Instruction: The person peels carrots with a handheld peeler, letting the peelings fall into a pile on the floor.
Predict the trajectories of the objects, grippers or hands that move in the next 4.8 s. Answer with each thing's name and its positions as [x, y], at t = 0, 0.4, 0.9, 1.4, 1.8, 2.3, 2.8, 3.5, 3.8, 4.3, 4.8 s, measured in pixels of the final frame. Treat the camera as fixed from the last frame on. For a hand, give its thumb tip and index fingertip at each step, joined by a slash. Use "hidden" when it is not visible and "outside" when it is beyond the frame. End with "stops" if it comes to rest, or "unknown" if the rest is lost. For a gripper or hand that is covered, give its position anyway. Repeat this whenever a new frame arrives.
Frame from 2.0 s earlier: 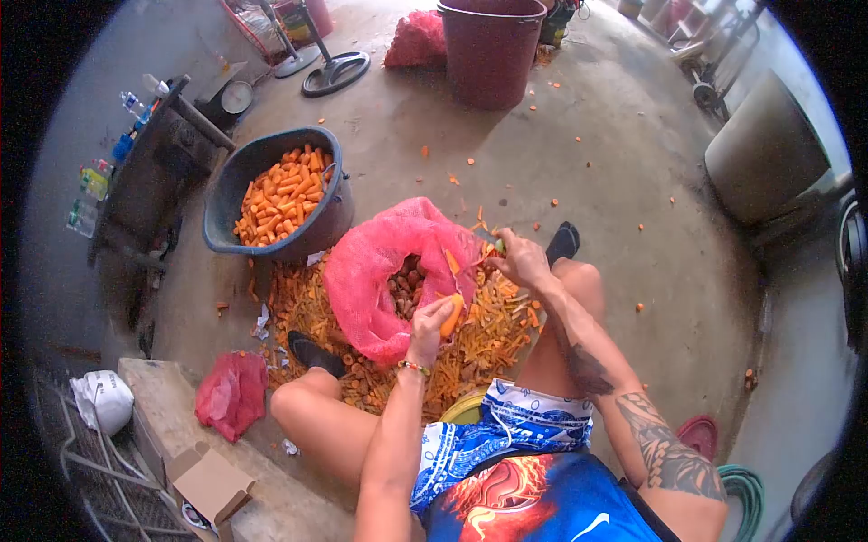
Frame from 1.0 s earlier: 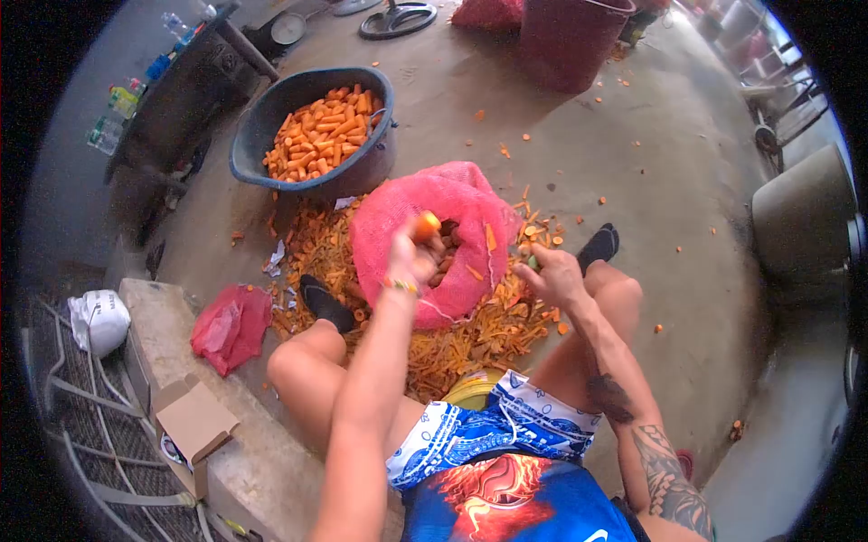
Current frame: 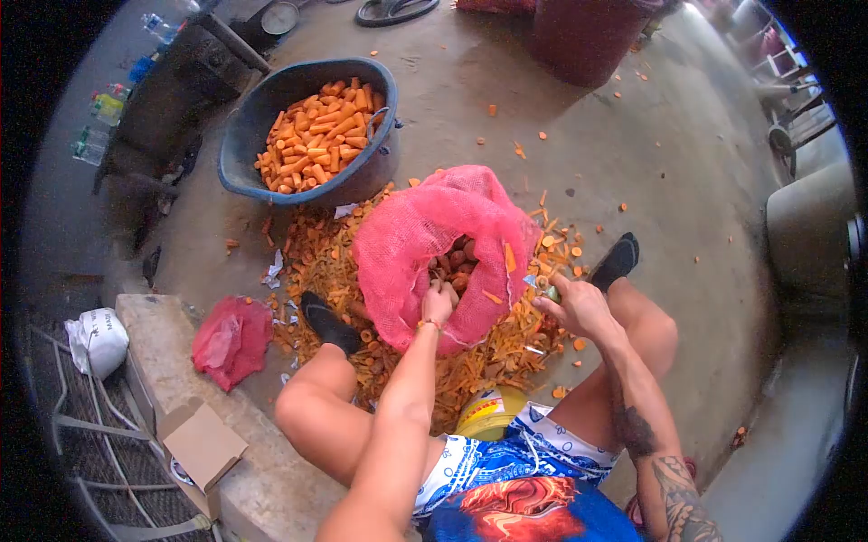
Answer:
short orange carrot: hidden [501, 288] [508, 332] [513, 337] [512, 331] [511, 328] [513, 329] [515, 330] [516, 334] [514, 320] [527, 326]
red handheld peeler: hidden [531, 292] [571, 266] [550, 292] [547, 300] [565, 275] [547, 295] [539, 311] [547, 309] hidden hidden
small green-handled knife: [542, 289] [554, 279] [595, 263] [577, 281] [574, 290] [590, 272] [574, 285] [566, 299] [576, 298] [549, 309] [539, 315]
left hand: [449, 284]/[452, 288] [493, 266]/[514, 270] [504, 312]/[526, 309] [509, 318]/[529, 312] [506, 312]/[531, 311] [506, 310]/[527, 307] [505, 311]/[526, 309] [509, 309]/[530, 312] [511, 311]/[533, 313] [495, 307]/[518, 310] [507, 315]/[530, 319]
right hand: [536, 303]/[553, 285] [532, 301]/[550, 269] [561, 286]/[579, 260] [559, 295]/[579, 273] [551, 304]/[566, 282] [559, 292]/[578, 269] [554, 298]/[572, 274] [545, 318]/[560, 287] [556, 310]/[570, 287] [535, 334]/[554, 305] [524, 344]/[550, 317]

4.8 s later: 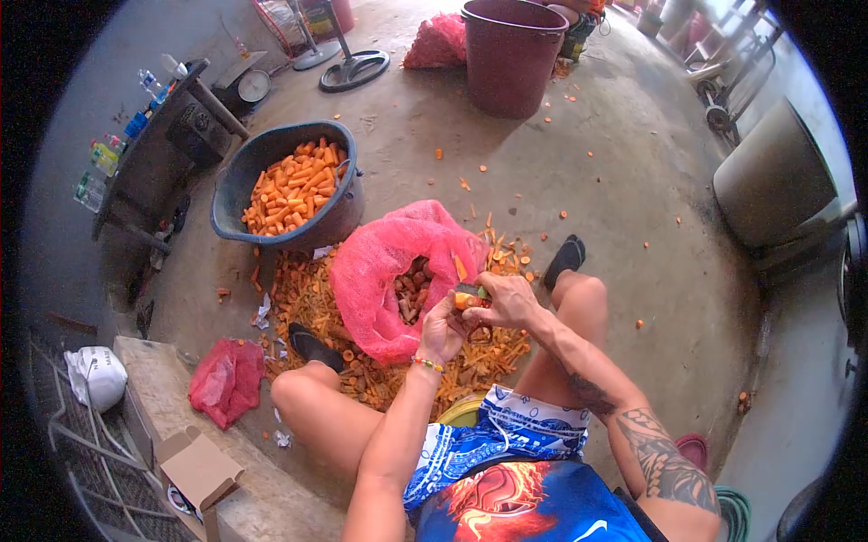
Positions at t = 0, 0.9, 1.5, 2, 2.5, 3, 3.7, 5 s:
short orange carrot: [465, 299] [460, 297] [463, 298] [433, 301] hidden hidden hidden hidden
tapered yellow-orange carrot: hidden hidden hidden hidden hidden hidden [418, 292] [450, 314]
small green-handled knife: [475, 290] [478, 291] [476, 289] [470, 308] [490, 275] [494, 263] [483, 272] [503, 259]
left hand: [447, 292]/[466, 293] [450, 296]/[461, 290] [454, 307]/[454, 288] [419, 298]/[434, 300] [350, 224]/[361, 229] [469, 303]/[464, 291] [414, 281]/[416, 287] [442, 298]/[462, 293]
right hand: [464, 313]/[486, 292] [464, 318]/[479, 291] [462, 312]/[481, 293] [467, 321]/[484, 308] [488, 289]/[500, 269] [506, 276]/[503, 261] [498, 280]/[490, 267] [481, 280]/[489, 253]

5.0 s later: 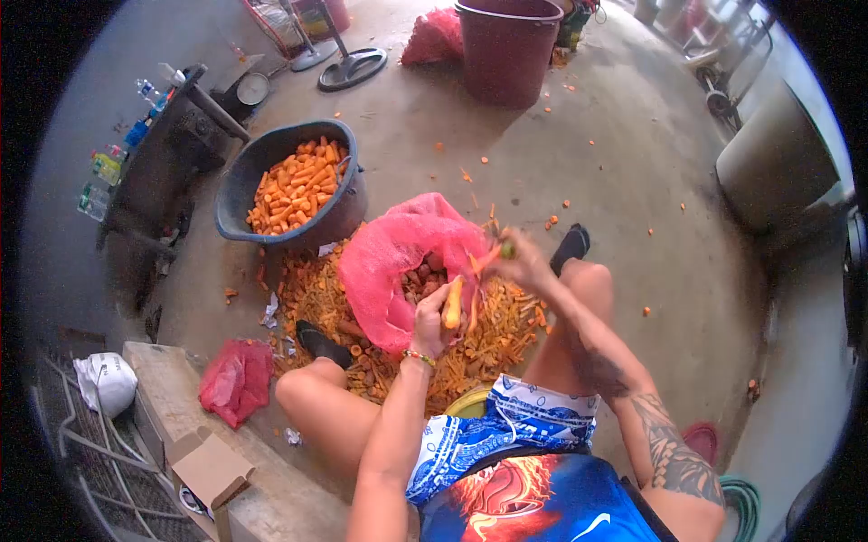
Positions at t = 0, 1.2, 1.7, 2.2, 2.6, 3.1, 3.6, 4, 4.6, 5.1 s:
tapered yellow-orange carrot: [453, 304] [454, 301] [455, 308] [455, 314] [456, 308] [455, 318] [469, 296] [455, 299] [458, 296] [316, 156]
red handheld peeler: [486, 260] [466, 301] [491, 249] [475, 278] [486, 253] [470, 289] [492, 314] hidden hidden hidden
small green-handled knife: [505, 247] [481, 285] [510, 236] [493, 260] [504, 241] [489, 267] [481, 288] [481, 287] [475, 296] [474, 273]
left hand: [445, 288]/[465, 282] [447, 283]/[459, 273] [453, 290]/[467, 280] [451, 287]/[469, 288] [453, 288]/[472, 287] [452, 290]/[470, 289] [467, 298]/[474, 294] [442, 283]/[457, 283] [440, 285]/[456, 287] [411, 237]/[413, 246]
right hand: [483, 269]/[490, 241] [471, 304]/[474, 277] [487, 263]/[498, 241] [480, 281]/[485, 251] [482, 260]/[493, 237] [478, 285]/[485, 259] [473, 299]/[472, 294] [470, 304]/[476, 289] [465, 308]/[489, 300] [472, 284]/[487, 273]

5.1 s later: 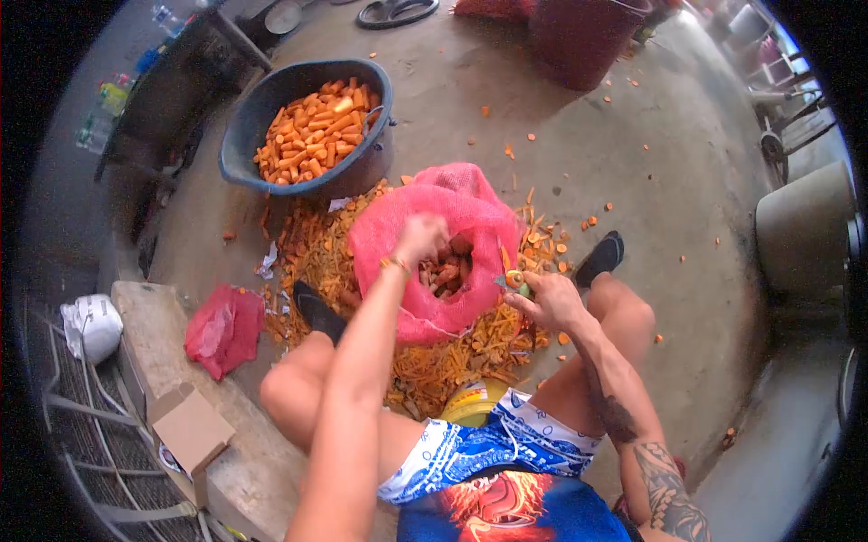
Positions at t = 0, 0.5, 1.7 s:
left hand: [443, 220]/[443, 230] [448, 275]/[442, 268] [480, 301]/[499, 293]
right hand: [509, 300]/[525, 286] [508, 291]/[528, 280] [514, 296]/[530, 263]

